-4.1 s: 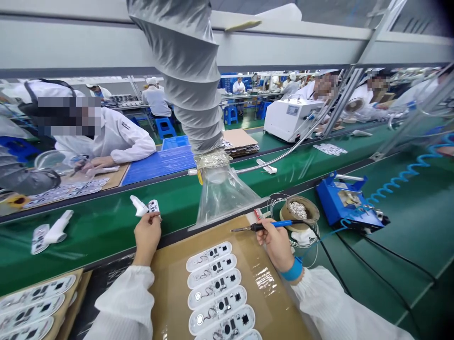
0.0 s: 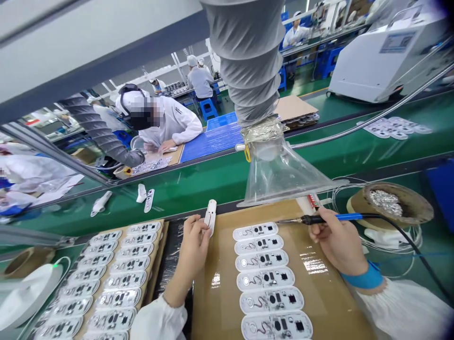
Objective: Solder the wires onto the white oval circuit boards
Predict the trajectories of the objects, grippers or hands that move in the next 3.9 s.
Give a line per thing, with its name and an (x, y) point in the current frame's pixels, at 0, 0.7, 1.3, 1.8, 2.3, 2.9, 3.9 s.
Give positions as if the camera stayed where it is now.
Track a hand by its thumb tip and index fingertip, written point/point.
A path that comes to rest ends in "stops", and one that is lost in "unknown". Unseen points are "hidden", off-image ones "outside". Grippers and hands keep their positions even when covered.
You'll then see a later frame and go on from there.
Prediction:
blue soldering iron: (328, 218) (334, 218) (347, 219) (352, 221) (356, 223) (347, 224) (347, 222)
white plastic housing: (210, 217) (211, 210) (249, 213) (274, 206) stops
left hand: (206, 229)/(207, 230) (206, 221)/(210, 222) (245, 220)/(247, 226) (268, 220)/(271, 224) unknown
right hand: (317, 206)/(318, 224) (318, 205)/(319, 222) (331, 207)/(327, 220) (330, 206)/(330, 220) (323, 213)/(326, 222) stops

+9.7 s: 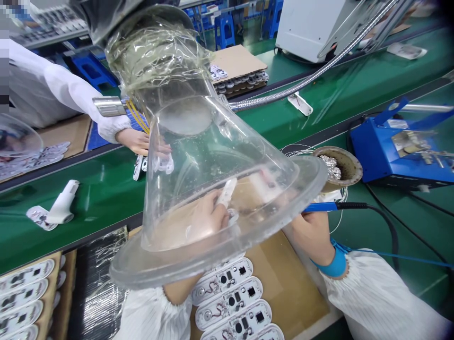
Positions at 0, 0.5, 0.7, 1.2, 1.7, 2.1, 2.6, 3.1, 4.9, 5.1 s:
white plastic housing: (226, 195) (226, 194) (226, 194) (226, 194) (226, 192) (226, 194) (226, 195) (226, 193) outside outside
right hand: (279, 201)/(279, 209) (273, 202)/(275, 211) (270, 203)/(274, 211) (278, 200)/(278, 208) (283, 199)/(282, 207) (276, 203)/(276, 213) (277, 205)/(276, 215) (285, 201)/(285, 210) stops

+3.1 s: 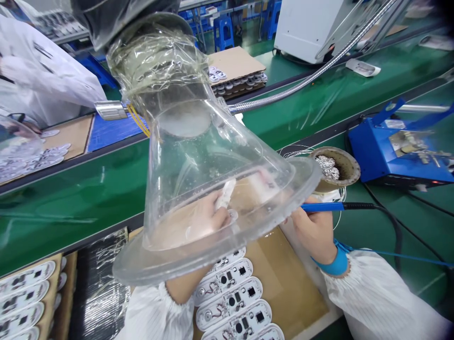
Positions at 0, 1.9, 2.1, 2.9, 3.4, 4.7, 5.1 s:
blue soldering iron: (311, 207) (305, 208) (303, 211) (303, 213) (308, 209) (312, 210) (318, 221)
white plastic housing: (226, 195) outside stops
white plastic housing: (239, 120) hidden hidden (168, 261) (188, 223) (197, 222) (200, 218)
right hand: (284, 202)/(284, 211) (288, 198)/(284, 209) (286, 199)/(283, 209) (289, 203)/(287, 209) (297, 198)/(294, 203) (300, 198)/(297, 204) (307, 209)/(300, 217)

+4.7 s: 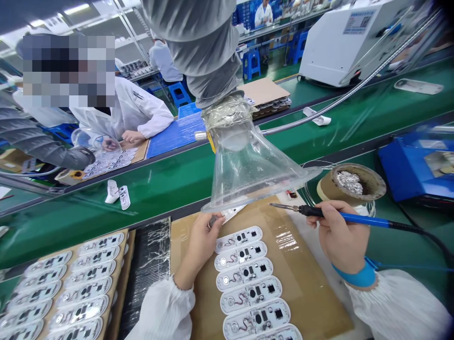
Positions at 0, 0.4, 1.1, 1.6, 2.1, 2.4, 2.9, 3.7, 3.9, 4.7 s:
blue soldering iron: (332, 215) (336, 223) (324, 225) (320, 226) (320, 226) (318, 226) (324, 224) (328, 224) (330, 228) (322, 234)
white plastic housing: (228, 213) (231, 210) (255, 207) (255, 206) (255, 205) (255, 206) (254, 207) (251, 217) stops
left hand: (220, 217)/(221, 222) (227, 214)/(226, 219) (248, 229)/(251, 234) (248, 229)/(251, 232) (249, 228)/(251, 233) (248, 229)/(252, 233) (248, 232)/(255, 227) (251, 229)/(253, 236) stops
right hand: (321, 204)/(317, 209) (325, 211)/(319, 219) (302, 216)/(302, 226) (297, 217)/(297, 226) (298, 217)/(298, 225) (296, 218)/(296, 225) (304, 215)/(303, 223) (307, 214)/(306, 222) (308, 217)/(306, 225) (302, 225)/(302, 233)

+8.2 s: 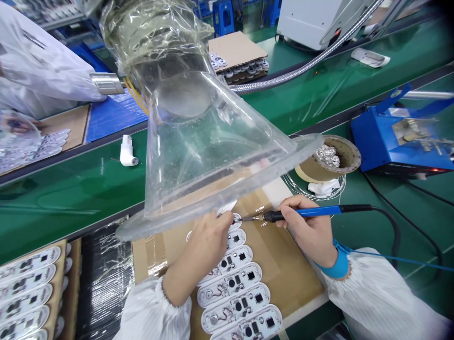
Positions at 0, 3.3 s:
white plastic housing: (226, 207) (23, 193)
left hand: (223, 221)/(230, 227) (160, 213)/(162, 214)

